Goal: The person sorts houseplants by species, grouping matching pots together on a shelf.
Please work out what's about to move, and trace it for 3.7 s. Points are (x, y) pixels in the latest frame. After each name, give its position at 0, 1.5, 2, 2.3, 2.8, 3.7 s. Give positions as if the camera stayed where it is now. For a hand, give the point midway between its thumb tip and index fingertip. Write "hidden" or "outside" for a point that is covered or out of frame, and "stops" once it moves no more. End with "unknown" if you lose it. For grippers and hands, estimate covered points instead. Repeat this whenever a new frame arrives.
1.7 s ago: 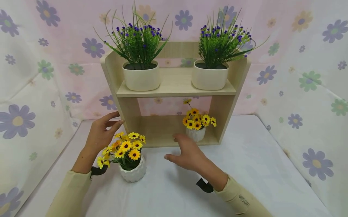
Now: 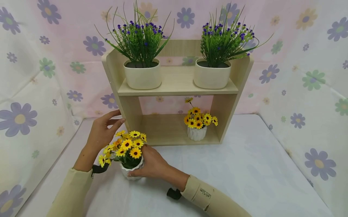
yellow daisies in white textured pot: (129, 157) (146, 138) (155, 129) (158, 126) (158, 123) (156, 122)
right hand: (125, 158) (144, 141) (154, 131) (156, 129) (157, 126) (157, 124)

